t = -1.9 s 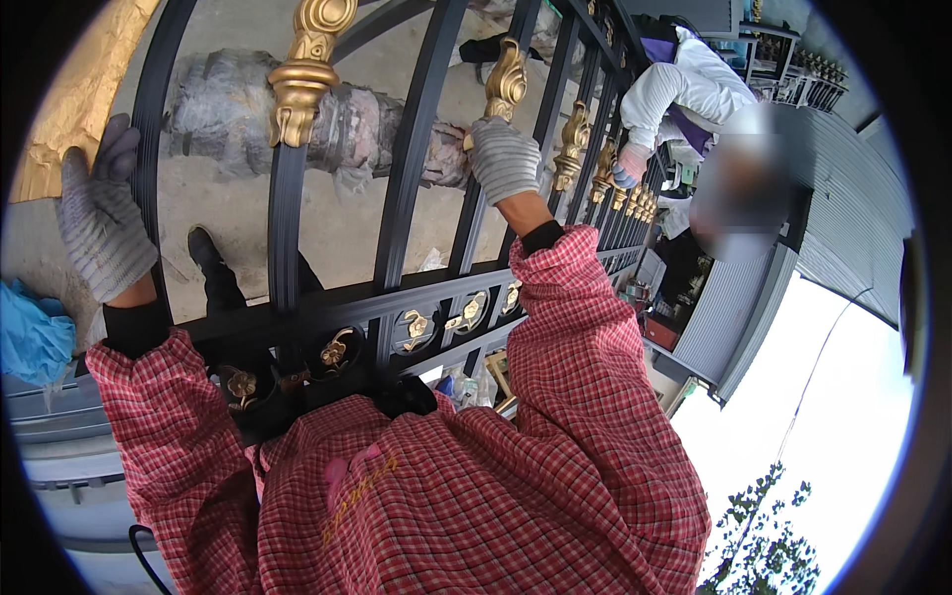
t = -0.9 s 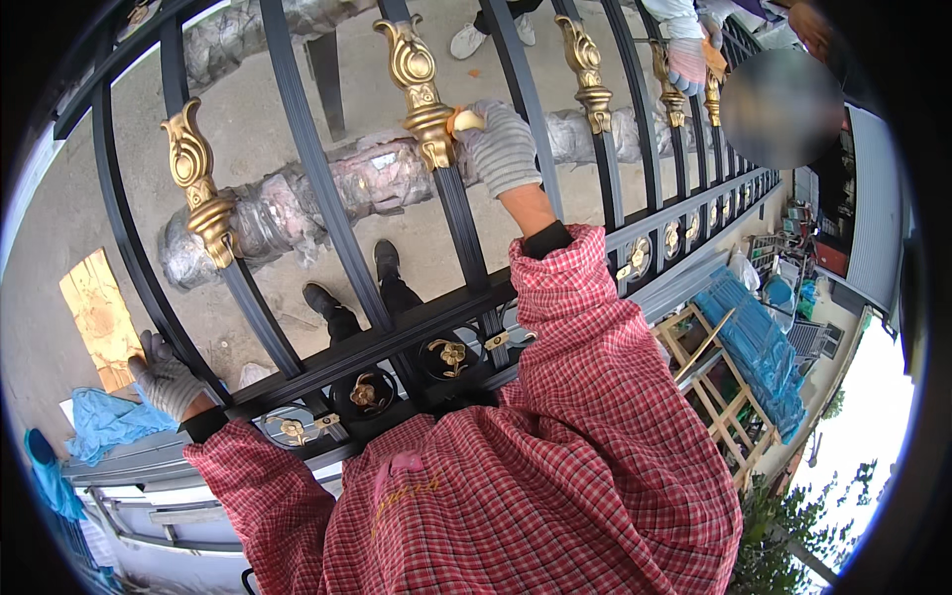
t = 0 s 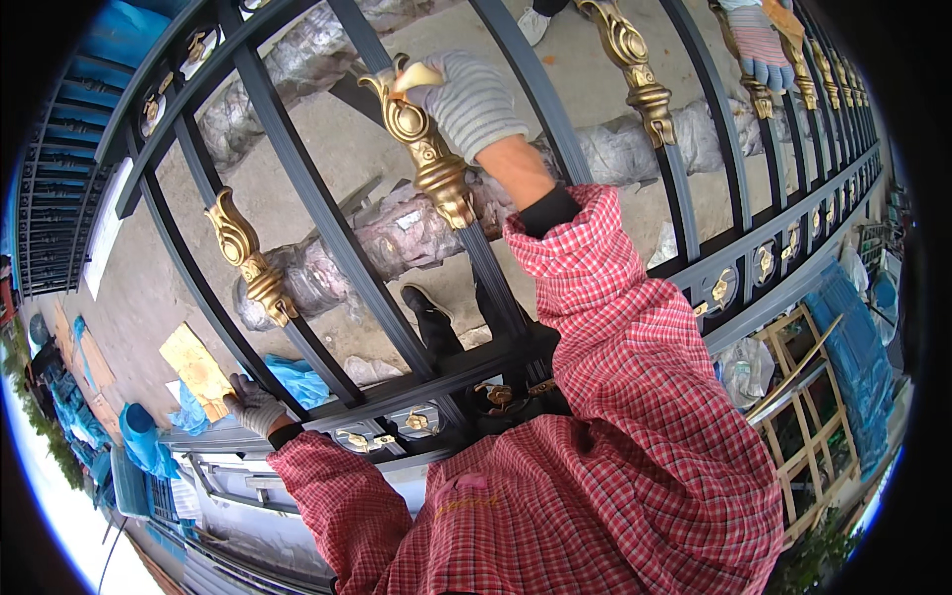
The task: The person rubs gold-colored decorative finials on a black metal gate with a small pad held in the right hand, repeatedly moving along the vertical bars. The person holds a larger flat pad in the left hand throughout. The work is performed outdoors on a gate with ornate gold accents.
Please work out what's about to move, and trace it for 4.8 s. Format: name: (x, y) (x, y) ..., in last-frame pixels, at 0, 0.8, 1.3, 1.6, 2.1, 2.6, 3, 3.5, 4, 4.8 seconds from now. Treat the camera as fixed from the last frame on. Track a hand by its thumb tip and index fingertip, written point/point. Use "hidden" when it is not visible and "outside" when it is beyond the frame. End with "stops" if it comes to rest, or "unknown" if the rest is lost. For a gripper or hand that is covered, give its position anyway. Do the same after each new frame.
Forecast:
gold-painted cardboard sheet: (198, 369) (187, 359) (184, 367) (195, 388) (209, 421) (215, 419) (219, 429) (235, 413) (241, 416) (243, 414)
small yellow sponge pad: (415, 77) (407, 97) (440, 130) (411, 128) (270, 266) (290, 281) (308, 261) (262, 283) (299, 258) (283, 232)
left hand: (223, 395)/(229, 378) (221, 401)/(230, 384) (223, 410)/(235, 394) (232, 423)/(239, 406) (246, 454)/(252, 435) (251, 450)/(255, 432) (253, 459)/(257, 440) (264, 448)/(265, 427) (267, 451)/(268, 429) (272, 448)/(275, 427)
right hand: (410, 82)/(428, 62) (422, 98)/(416, 78) (443, 140)/(447, 121) (411, 146)/(420, 112) (273, 266)/(276, 253) (296, 281)/(293, 269) (310, 269)/(311, 251) (267, 289)/(259, 271) (295, 259)/(292, 242) (287, 230)/(287, 216)

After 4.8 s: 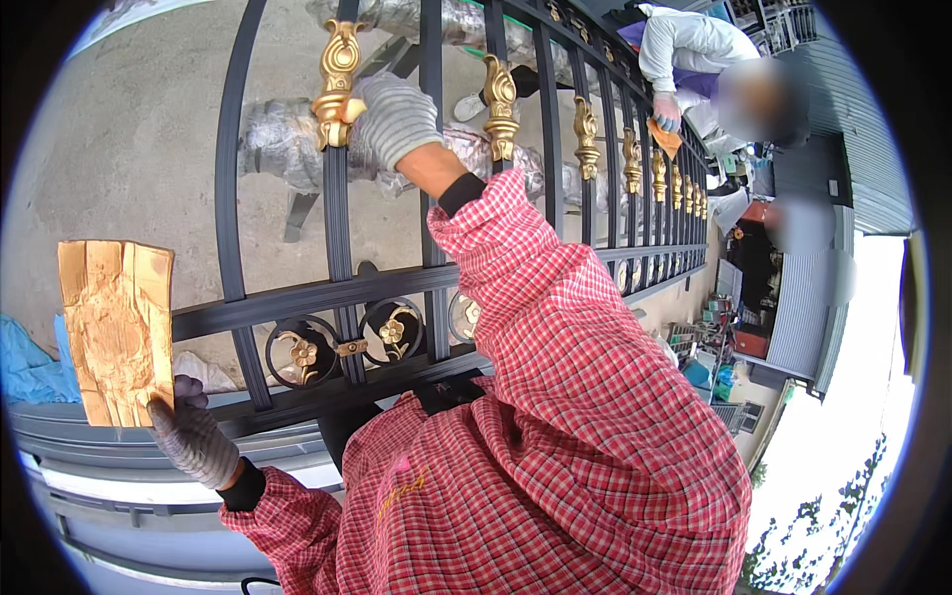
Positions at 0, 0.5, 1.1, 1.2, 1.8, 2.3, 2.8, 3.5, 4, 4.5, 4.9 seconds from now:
gold-painted cardboard sheet: (117, 332) (125, 327) (146, 316) (144, 315) (135, 327) (136, 319) (153, 294) (308, 246) (431, 216) (313, 186) (269, 198)
small yellow sponge pad: (351, 110) (440, 125) (392, 66) (384, 66) (406, 69) (402, 90) (447, 116) (521, 169) (424, 253) (532, 112) (548, 108)
left hand: (151, 410)/(157, 378) (160, 433)/(162, 391) (175, 416)/(187, 387) (173, 416)/(188, 389) (167, 424)/(164, 390) (170, 416)/(168, 375) (172, 400)/(181, 369) (275, 327)/(294, 304) (395, 272)/(396, 262) (292, 258)/(284, 247) (248, 283)/(239, 264)
right hand: (363, 109)/(370, 99) (448, 135)/(462, 117) (384, 70)/(404, 64) (381, 68)/(400, 62) (402, 75)/(418, 72) (401, 98)/(410, 88) (361, 185)/(362, 177) (513, 180)/(526, 157) (429, 256)/(425, 227) (533, 121)/(539, 104) (541, 112)/(549, 106)

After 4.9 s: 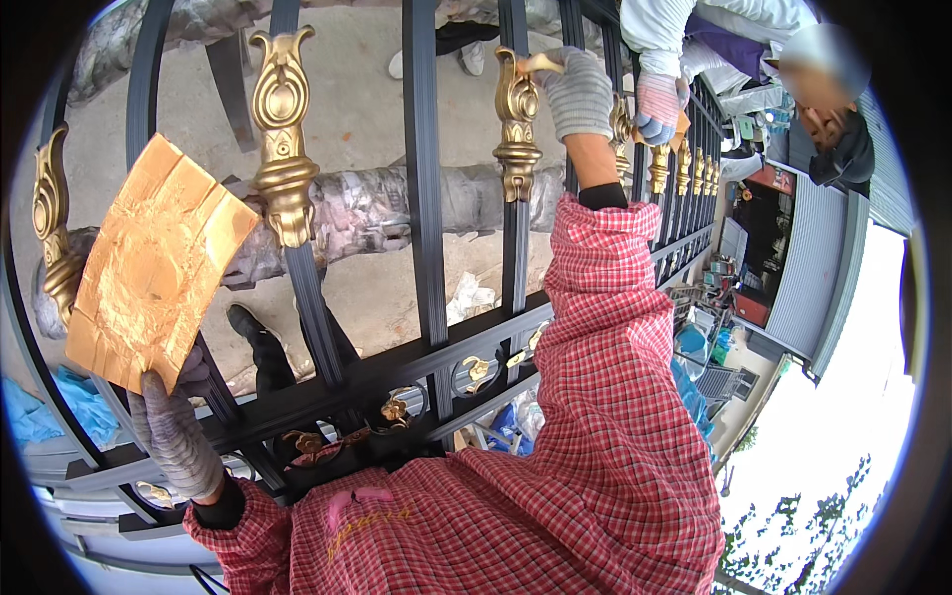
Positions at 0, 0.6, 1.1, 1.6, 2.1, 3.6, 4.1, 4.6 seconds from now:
gold-painted cardboard sheet: (156, 263) (157, 273) (133, 304) (127, 322) (121, 332) (256, 466) (309, 542) (617, 478)
small yellow sponge pad: (538, 62) (494, 64) (524, 67) (511, 80) (502, 151) (498, 105) (481, 87) (566, 94)
left hand: (149, 386)/(146, 346) (147, 390)/(133, 350) (138, 417)/(141, 381) (135, 430)/(138, 396) (134, 452)/(133, 411) (310, 537)/(281, 499) (366, 577)/(343, 543) (625, 515)/(605, 495)
right hand: (528, 68)/(540, 59) (503, 67)/(510, 50) (523, 66)/(526, 54) (505, 90)/(519, 78) (519, 161)/(518, 152) (494, 119)/(508, 105) (483, 93)/(489, 88) (568, 100)/(561, 93)

